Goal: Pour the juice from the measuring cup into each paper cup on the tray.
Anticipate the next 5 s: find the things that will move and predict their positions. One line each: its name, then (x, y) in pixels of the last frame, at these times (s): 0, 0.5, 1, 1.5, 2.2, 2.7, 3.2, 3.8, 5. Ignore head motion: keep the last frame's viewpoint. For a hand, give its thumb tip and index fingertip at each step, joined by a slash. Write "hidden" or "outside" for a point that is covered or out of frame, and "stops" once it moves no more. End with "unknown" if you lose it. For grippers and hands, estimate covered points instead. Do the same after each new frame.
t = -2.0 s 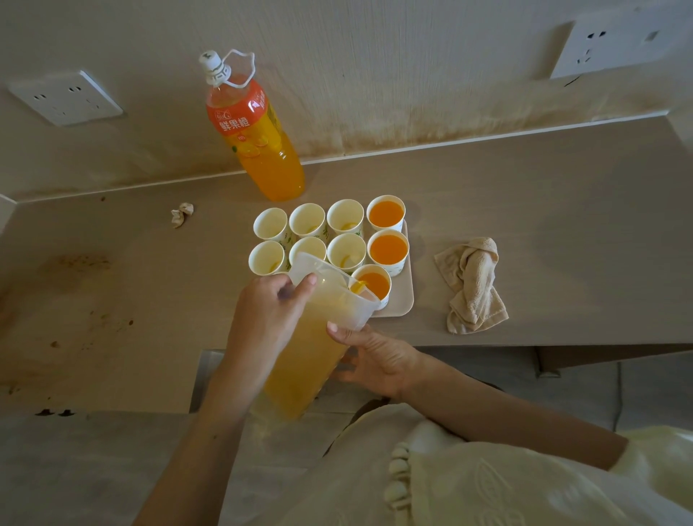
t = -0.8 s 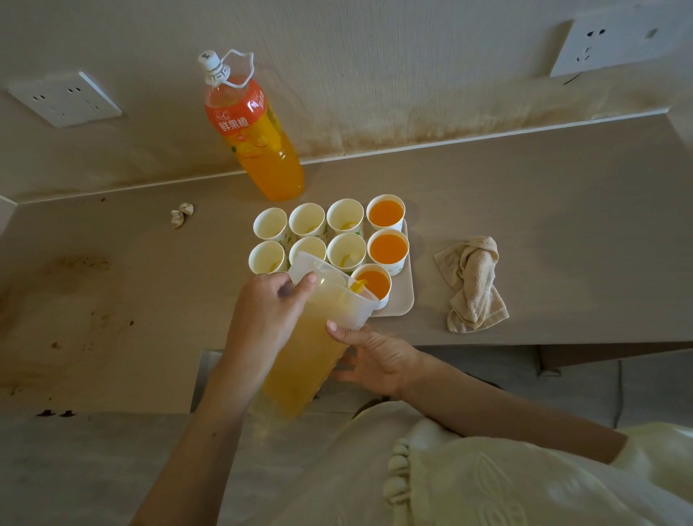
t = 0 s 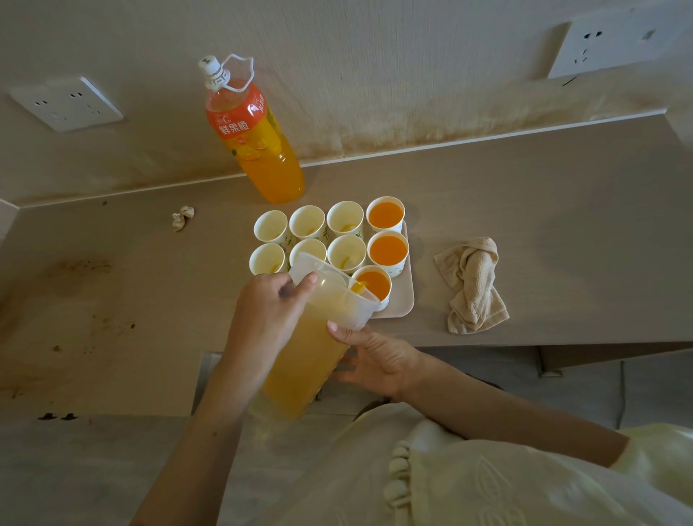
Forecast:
translucent plastic measuring cup: (310, 336) (310, 334) (316, 332) (310, 339) (275, 357) (273, 348) (275, 344) (275, 345) (267, 347)
left hand: (314, 269)/(289, 307) (313, 267)/(290, 304) (312, 276)/(291, 314) (287, 300)/(270, 342) (256, 305)/(242, 346) (259, 293)/(240, 332) (263, 288)/(246, 325) (263, 287)/(245, 325) (256, 285)/(238, 325)
right hand: (322, 331)/(313, 314) (326, 332)/(315, 313) (321, 333)/(318, 303) (310, 351)/(307, 310) (275, 359)/(280, 334) (275, 349)/(277, 332) (279, 343)/(278, 329) (276, 344)/(275, 332) (272, 346)/(268, 337)

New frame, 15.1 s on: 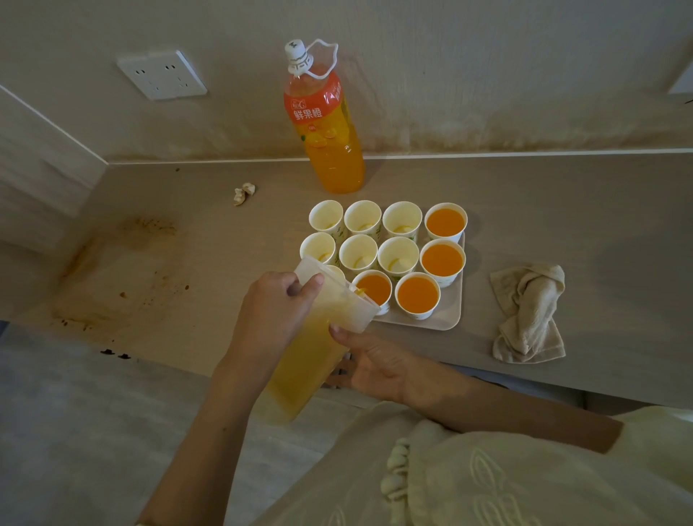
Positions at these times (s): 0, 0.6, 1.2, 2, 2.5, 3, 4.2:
translucent plastic measuring cup: (310, 338) (311, 340) (318, 333) (342, 294) (340, 287) (341, 284) (335, 282)
left hand: (318, 272)/(291, 304) (313, 273)/(291, 307) (307, 276)/(290, 311) (345, 233)/(323, 263) (350, 222)/(327, 250) (356, 218)/(333, 242) (351, 215)/(327, 239)
right hand: (325, 337)/(313, 326) (319, 332)/(314, 326) (319, 329)/(320, 314) (352, 283)/(346, 273) (353, 273)/(348, 270) (356, 270)/(350, 271) (351, 266)/(345, 269)

